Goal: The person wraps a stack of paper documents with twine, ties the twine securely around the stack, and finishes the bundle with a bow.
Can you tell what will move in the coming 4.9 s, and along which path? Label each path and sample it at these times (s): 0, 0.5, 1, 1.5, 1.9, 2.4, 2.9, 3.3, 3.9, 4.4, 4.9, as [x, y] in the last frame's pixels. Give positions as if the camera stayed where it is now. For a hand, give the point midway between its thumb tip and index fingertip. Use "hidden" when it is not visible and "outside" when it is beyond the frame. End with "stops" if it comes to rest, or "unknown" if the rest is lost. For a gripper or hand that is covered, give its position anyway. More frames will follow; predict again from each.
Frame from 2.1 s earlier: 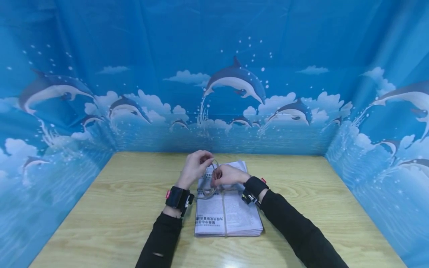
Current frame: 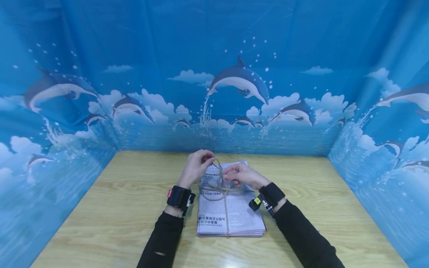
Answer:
right hand: [222, 176] [223, 175] [231, 183] [227, 178] [233, 177] [244, 175] [231, 199] [227, 197] [223, 197] [222, 199] [204, 197]

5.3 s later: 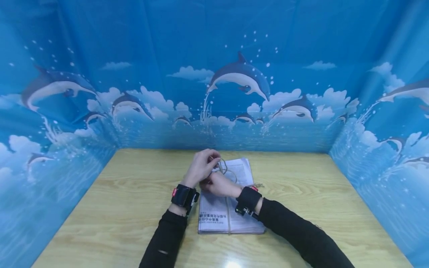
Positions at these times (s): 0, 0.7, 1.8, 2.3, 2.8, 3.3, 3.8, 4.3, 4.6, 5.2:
right hand: [201, 188] [226, 193] [222, 198] [215, 190] [223, 198] [224, 190] [228, 187] [228, 195] [228, 189] [225, 182]

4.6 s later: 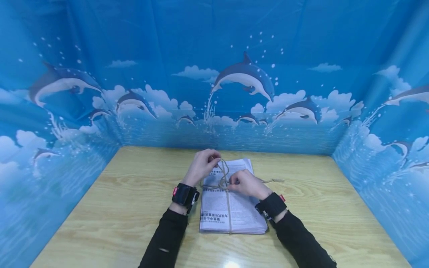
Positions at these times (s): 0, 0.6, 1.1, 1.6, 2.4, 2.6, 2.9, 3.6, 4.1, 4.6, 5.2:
left hand: [220, 158] [220, 158] [220, 159] [222, 163] [226, 189] [226, 192] stops
right hand: [230, 189] [227, 182] [230, 184] [229, 180] [232, 182] [231, 181] [228, 185] stops

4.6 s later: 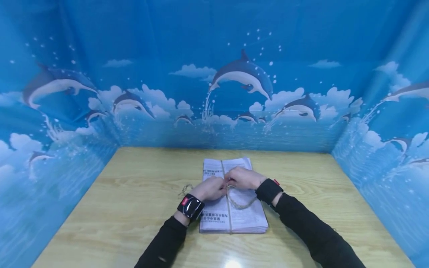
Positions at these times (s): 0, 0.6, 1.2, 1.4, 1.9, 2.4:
left hand: [223, 192] [223, 194] [222, 195] [223, 195] [214, 182] [212, 185]
right hand: [225, 185] [227, 184] [231, 180] [232, 179] [243, 172] [242, 181]

